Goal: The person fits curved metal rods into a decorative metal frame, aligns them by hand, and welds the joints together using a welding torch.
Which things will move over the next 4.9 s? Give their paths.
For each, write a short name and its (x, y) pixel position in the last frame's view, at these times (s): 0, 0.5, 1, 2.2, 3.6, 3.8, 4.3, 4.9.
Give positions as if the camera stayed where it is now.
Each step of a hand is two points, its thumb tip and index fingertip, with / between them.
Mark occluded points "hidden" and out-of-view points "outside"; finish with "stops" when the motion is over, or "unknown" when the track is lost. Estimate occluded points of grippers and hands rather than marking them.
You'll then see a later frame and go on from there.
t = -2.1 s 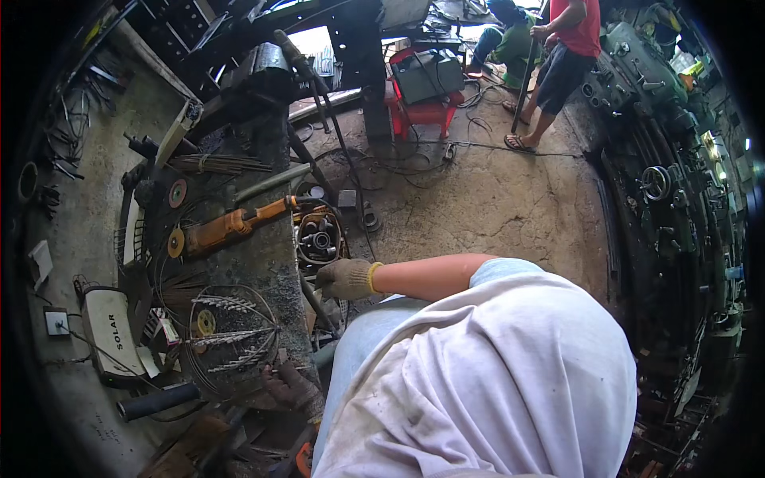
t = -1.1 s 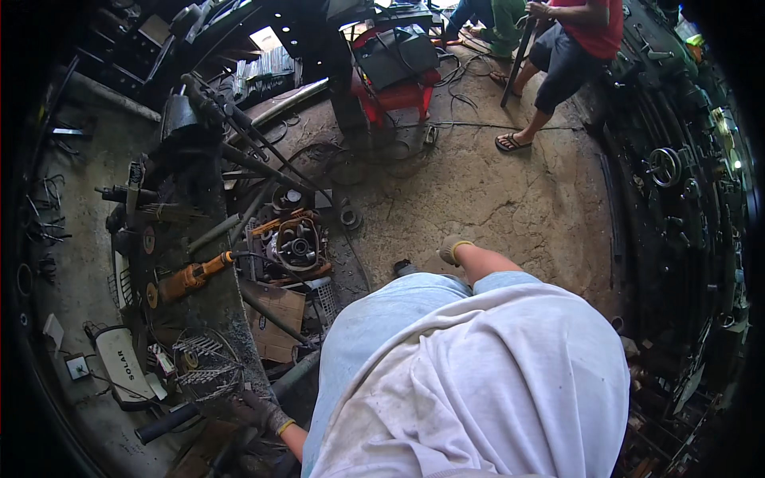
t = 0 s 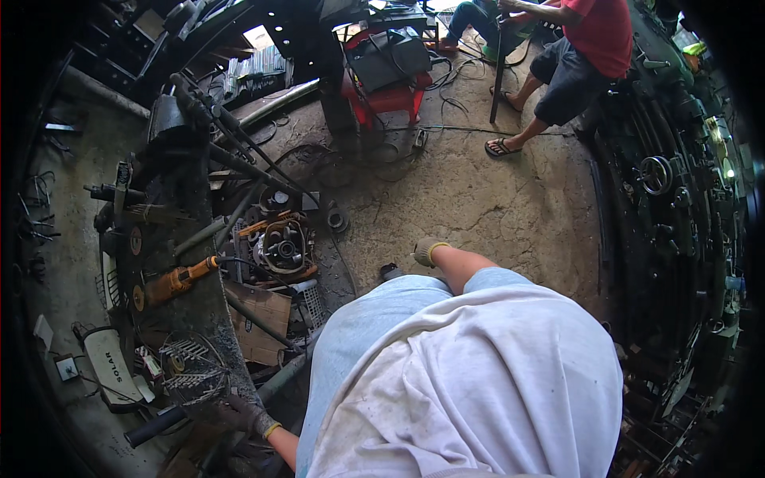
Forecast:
left hand: (225, 395)/(219, 398) (228, 392)/(222, 395) (235, 393)/(225, 399) (307, 473)/(281, 469) (262, 409)/(253, 410) stops
right hand: (412, 256)/(421, 254) (402, 250)/(415, 253) (400, 253)/(411, 256) (356, 268)/(359, 261) (230, 365)/(225, 358) stops

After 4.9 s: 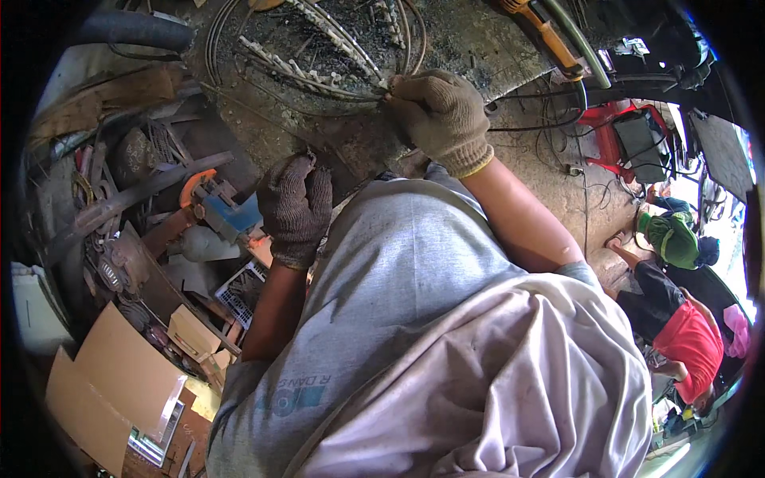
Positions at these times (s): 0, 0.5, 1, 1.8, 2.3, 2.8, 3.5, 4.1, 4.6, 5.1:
small white chalk piece: (384, 84) (384, 86) (390, 81) (389, 77) (383, 74) (371, 73) (394, 65) (369, 60) (369, 63) (374, 42)
right hand: (393, 103)/(398, 93) (397, 104)/(398, 96) (402, 99)/(401, 92) (396, 93)/(403, 87) (391, 92)/(396, 80) (384, 92)/(387, 81) (401, 77)/(402, 67) (381, 73)/(382, 66) (380, 77)/(384, 67) (391, 53)/(389, 40)

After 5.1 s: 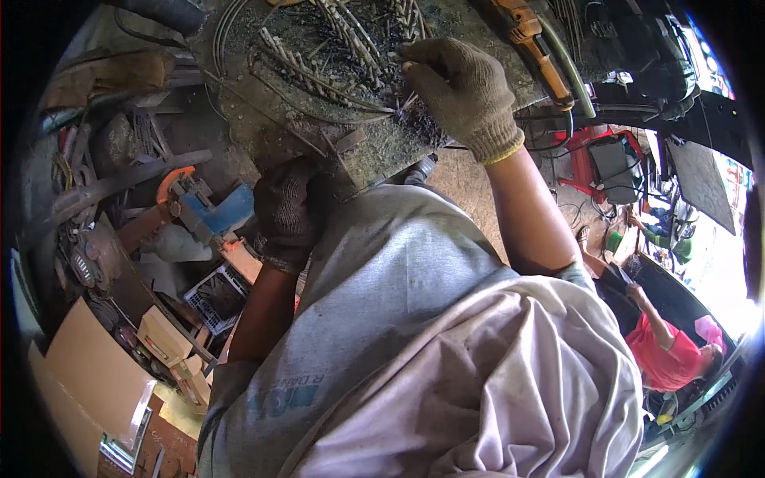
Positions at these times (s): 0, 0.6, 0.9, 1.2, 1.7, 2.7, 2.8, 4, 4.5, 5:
small white chalk piece: (393, 56) (376, 54) (384, 55) (373, 53) (375, 30) hidden hidden hidden hidden hidden
right hand: (408, 69)/(406, 56) (390, 66)/(389, 53) (398, 62)/(398, 52) (385, 64)/(386, 52) (387, 42)/(388, 32) (386, 31)/(391, 25) (391, 30)/(396, 24) (386, 15)/(384, 7) (384, 19)/(393, 8) (369, 17)/(377, 11)

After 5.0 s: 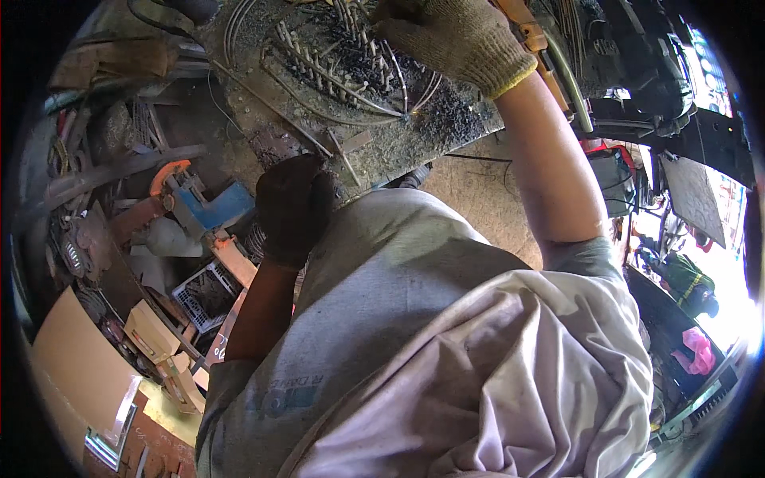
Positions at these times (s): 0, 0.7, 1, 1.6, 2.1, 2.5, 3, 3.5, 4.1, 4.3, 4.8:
right hand: (389, 21)/(396, 16) (405, 16)/(409, 11) (393, 3)/outside (400, 4)/outside (400, 0)/outside outside outside outside outside outside outside

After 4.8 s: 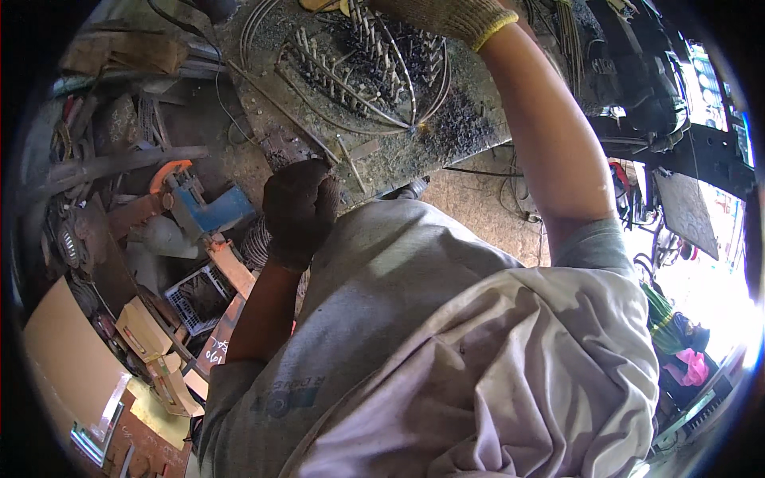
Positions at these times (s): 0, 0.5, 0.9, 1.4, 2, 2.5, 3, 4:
left hand: (327, 178)/(326, 165) (331, 182)/(325, 166) (332, 179)/(324, 166) (319, 175)/(309, 170) (341, 181)/(321, 172) (335, 171)/(312, 152) (327, 165)/(315, 140) (448, 98)/(448, 77)
right hand: outside (493, 22)/(496, 16) (478, 80)/(480, 74) (483, 97)/(490, 78) (471, 100)/(473, 83) (466, 109)/(468, 88) (448, 104)/(448, 83) (484, 81)/(479, 67)

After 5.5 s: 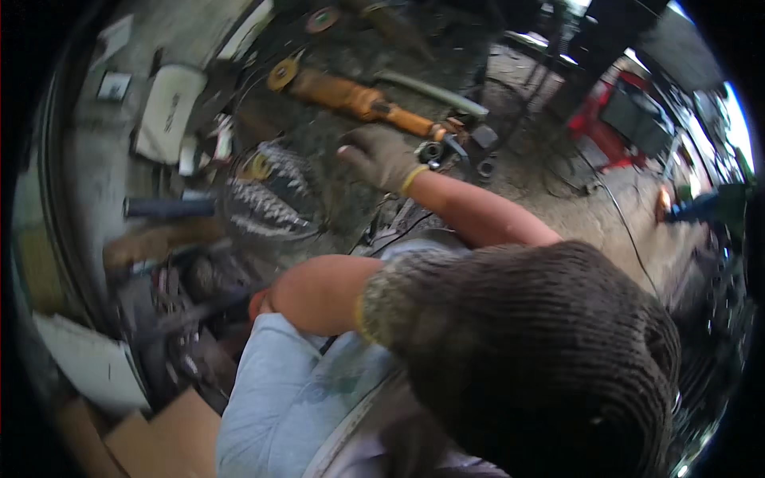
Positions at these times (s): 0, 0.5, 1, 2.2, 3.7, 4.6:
left hand: (497, 350)/(521, 318) (552, 348)/(574, 309) (452, 213)/(444, 184) unknown
right hand: (342, 153)/(345, 143) (343, 162)/(346, 151) (335, 175)/(337, 161) (340, 166)/(348, 150) (349, 165)/(351, 153) (349, 170)/(347, 154)

